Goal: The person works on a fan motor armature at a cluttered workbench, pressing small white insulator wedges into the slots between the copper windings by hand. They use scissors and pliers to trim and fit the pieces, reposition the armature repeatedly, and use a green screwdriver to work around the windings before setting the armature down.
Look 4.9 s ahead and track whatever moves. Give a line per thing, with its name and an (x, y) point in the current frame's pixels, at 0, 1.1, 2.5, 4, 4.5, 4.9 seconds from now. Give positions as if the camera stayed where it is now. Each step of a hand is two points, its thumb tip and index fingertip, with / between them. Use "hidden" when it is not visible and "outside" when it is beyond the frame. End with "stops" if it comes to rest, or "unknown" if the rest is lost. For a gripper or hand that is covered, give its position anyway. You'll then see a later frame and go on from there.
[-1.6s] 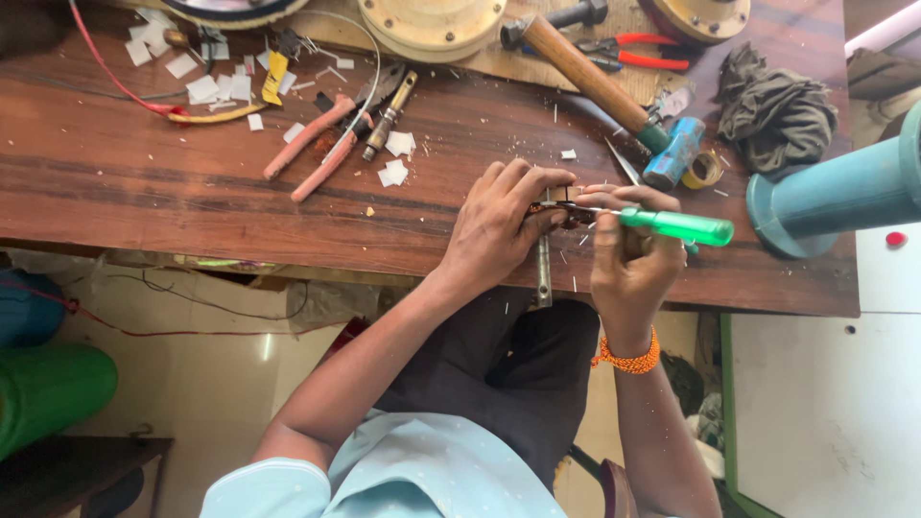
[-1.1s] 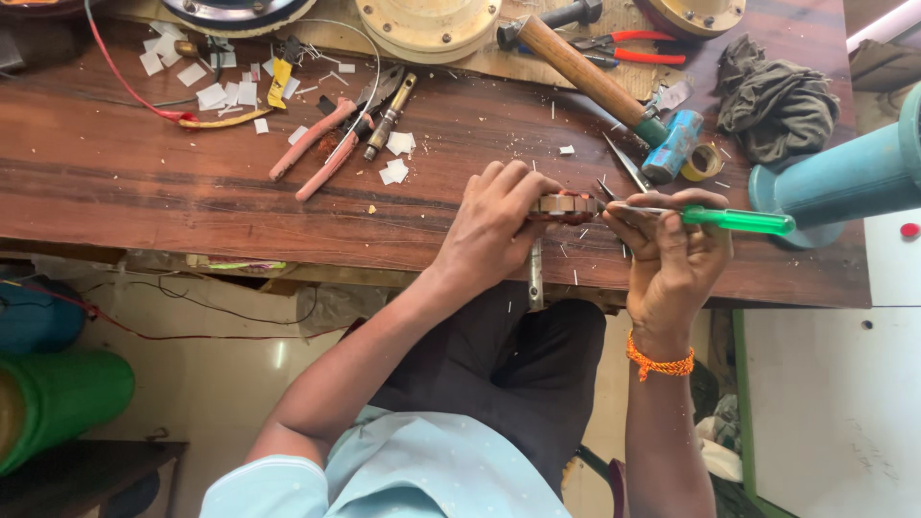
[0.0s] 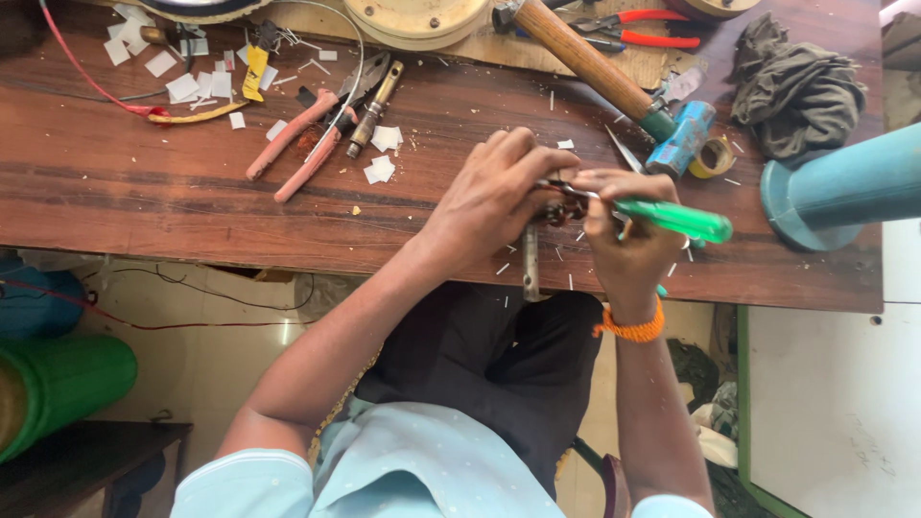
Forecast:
copper-wound fan armature: (547, 206) (538, 181) (534, 211) (525, 218) stops
green screwdriver: (655, 214) (640, 227) stops
teal-handled pliers: (659, 259) (659, 259) (659, 259) (821, 255) (742, 233) (721, 246)
metal scissors: (633, 161) (633, 161) (633, 161) (633, 161) (633, 161) (667, 227)
left hand: (557, 196)/(570, 157) (536, 205)/(553, 154) (524, 231)/(556, 206) (358, 277)/(351, 234) (367, 227)/(362, 220) (379, 169)/(369, 166)
right hand: (593, 196)/(612, 191) (565, 213)/(565, 179) (734, 319)/(726, 308) (766, 235)/(788, 227) (691, 224)/(703, 199) (683, 254)/(708, 227)

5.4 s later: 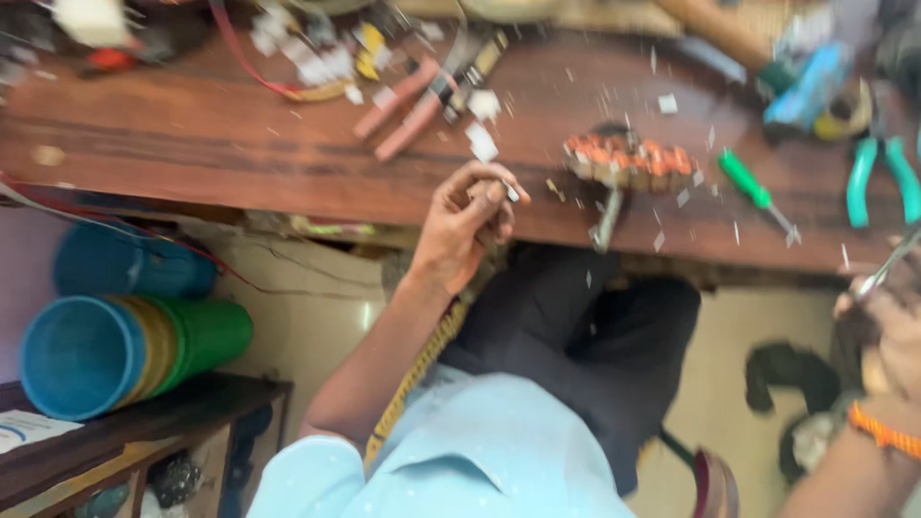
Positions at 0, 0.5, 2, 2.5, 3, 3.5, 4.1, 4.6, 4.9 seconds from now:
metal scissors: (889, 265) (637, 344) (604, 346) (600, 337) (801, 298) hidden hidden (768, 147) (768, 147)
small white insulator piece: (512, 193) (619, 288) (599, 284) (594, 284) (567, 265) (567, 269) (592, 267) (583, 275) (576, 281)
left hand: (499, 191)/(507, 185) (610, 281)/(617, 277) (592, 283)/(594, 271) (589, 278)/(591, 279) (553, 270)/(555, 268) (558, 275)/(558, 272) (579, 275)/(581, 268) (583, 280)/(578, 273) (567, 285)/(566, 275)
right hand: (852, 278)/(884, 248) (607, 426)/(595, 377) (584, 422)/(574, 377) (578, 417)/(572, 378) (749, 356)/(739, 331) (638, 229)/(639, 215) (606, 261)/(614, 254) (600, 272)/(606, 272) (581, 278)/(586, 271)

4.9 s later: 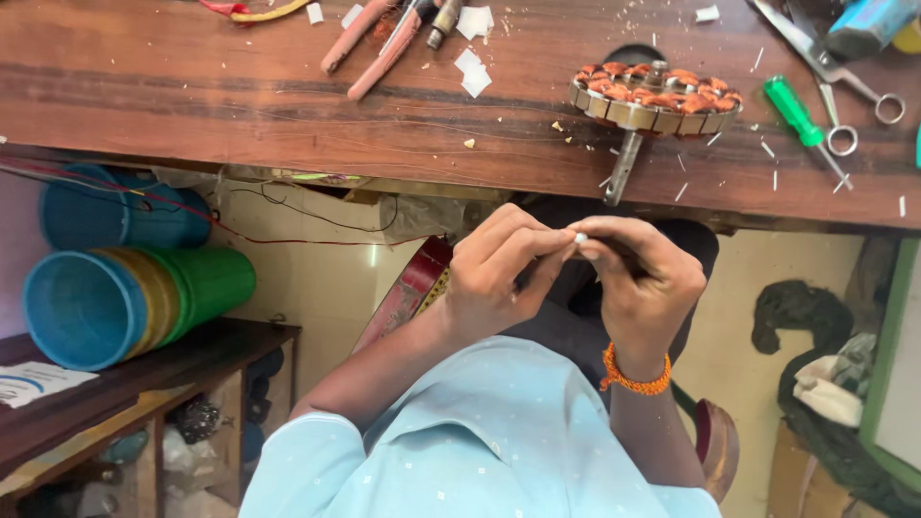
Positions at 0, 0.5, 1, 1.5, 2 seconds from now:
small white insulator piece: (580, 237) (586, 239) (556, 211) (561, 217) hidden
left hand: (570, 243)/(568, 233) (574, 242)/(581, 228) (542, 212)/(550, 206) (546, 220)/(548, 217) (545, 215)/(545, 207)
right hand: (587, 232)/(593, 224) (588, 252)/(598, 228) (563, 211)/(573, 207) (560, 232)/(574, 230) (560, 202)/(563, 197)

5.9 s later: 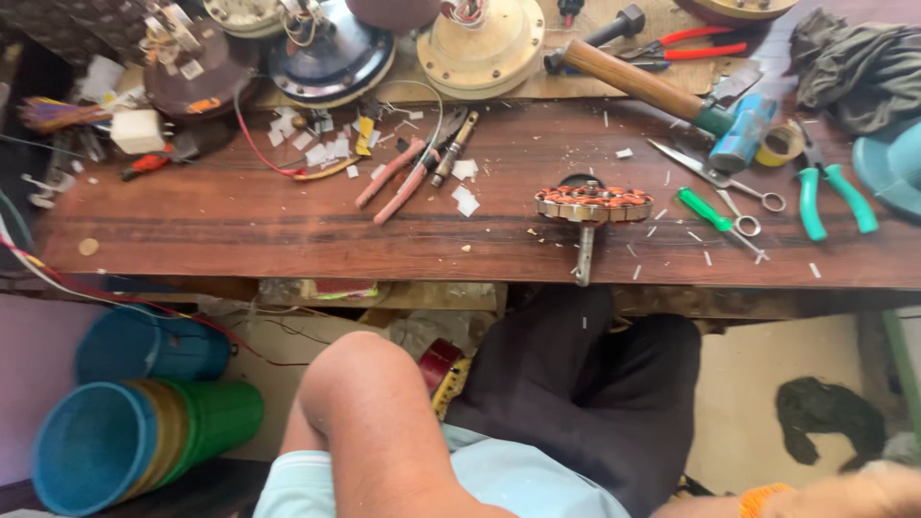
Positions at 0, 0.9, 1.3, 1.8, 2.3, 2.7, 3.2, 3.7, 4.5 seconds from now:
copper-wound fan armature: (593, 204) (607, 184) (600, 168) (602, 162) (602, 168) (603, 173) (606, 183) stops
small white insulator piece: hidden (661, 235) (612, 203) (624, 187) (627, 156) (632, 161) (627, 172) stops
left hand: outside (609, 201)/(605, 91) (614, 182)/(637, 115) (618, 168)/(627, 134) (619, 171)/(628, 136) (623, 179)/(632, 141) (620, 184)/(628, 165) stops
right hand: outside (665, 229)/(680, 228) (618, 201)/(629, 204) (625, 186)/(640, 186) (641, 158)/(640, 148) (643, 162)/(648, 152) (643, 173)/(641, 165) (637, 174)/(634, 164) (649, 191)/(629, 172)

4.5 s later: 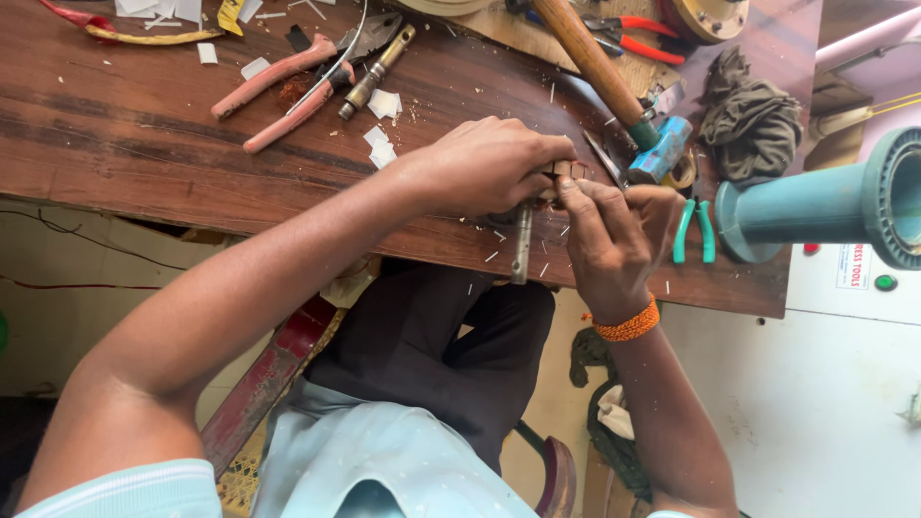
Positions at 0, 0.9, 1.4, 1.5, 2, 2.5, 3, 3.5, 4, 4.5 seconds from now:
copper-wound fan armature: (540, 178) (527, 213) (524, 216) (520, 212) (519, 208) (527, 216) (523, 220) (523, 223) (528, 218) (511, 218)
small white insulator piece: (558, 176) (542, 227) (538, 232) (537, 229) (533, 225) (541, 232) (538, 246) (539, 248) (542, 235) hidden
left hand: (548, 188)/(565, 162) (544, 230)/(525, 187) (539, 230)/(522, 193) (537, 227)/(519, 191) (527, 222)/(525, 179) (537, 234)/(530, 194) (534, 248)/(528, 213) (535, 251)/(524, 214) (533, 241)/(526, 206) (478, 237)/(515, 212)
right hand: (576, 200)/(569, 179) (534, 235)/(561, 191) (530, 234)/(557, 199) (529, 231)/(555, 196) (531, 230)/(550, 193) (533, 239)/(555, 207) (530, 251)/(557, 213) (535, 248)/(551, 219) (542, 241)/(553, 209) (584, 259)/(595, 223)

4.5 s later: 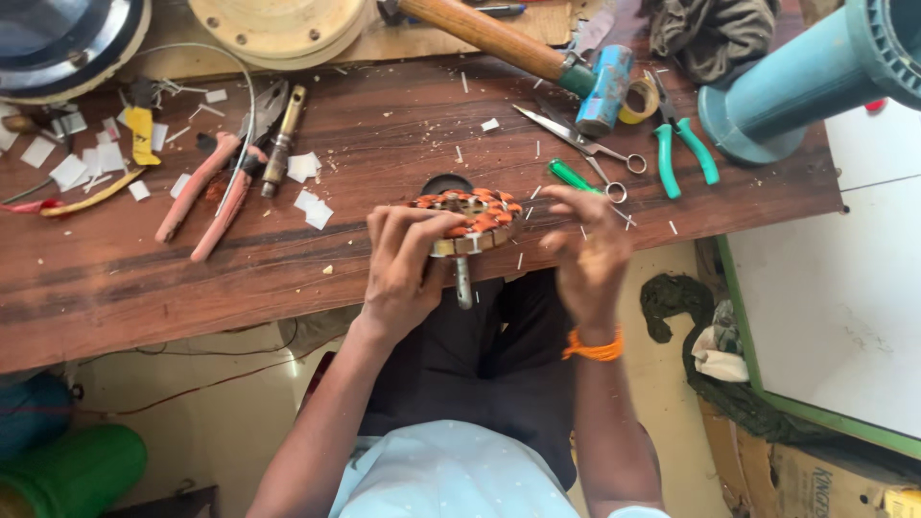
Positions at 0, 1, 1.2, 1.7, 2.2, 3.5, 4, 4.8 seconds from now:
copper-wound fan armature: (463, 220) (461, 194) (466, 196) (469, 201) (471, 205) (475, 202) stops
green screwdriver: (583, 186) (586, 204) (585, 201) (592, 209) (561, 221) (577, 238) (568, 250) (612, 207)
left hand: (443, 249)/(458, 216) (455, 221)/(469, 185) (461, 231)/(475, 189) (480, 236)/(464, 149) (473, 236)/(492, 172) (486, 237)/(498, 186) (486, 225)/(495, 183) (486, 215)/(486, 175)
right hand: (551, 235)/(556, 191) (563, 205)/(615, 171) (564, 203)/(609, 182) (571, 211)/(623, 167) (527, 218)/(540, 197) (527, 224)/(555, 216) (516, 233)/(531, 230) (556, 200)/(569, 188)

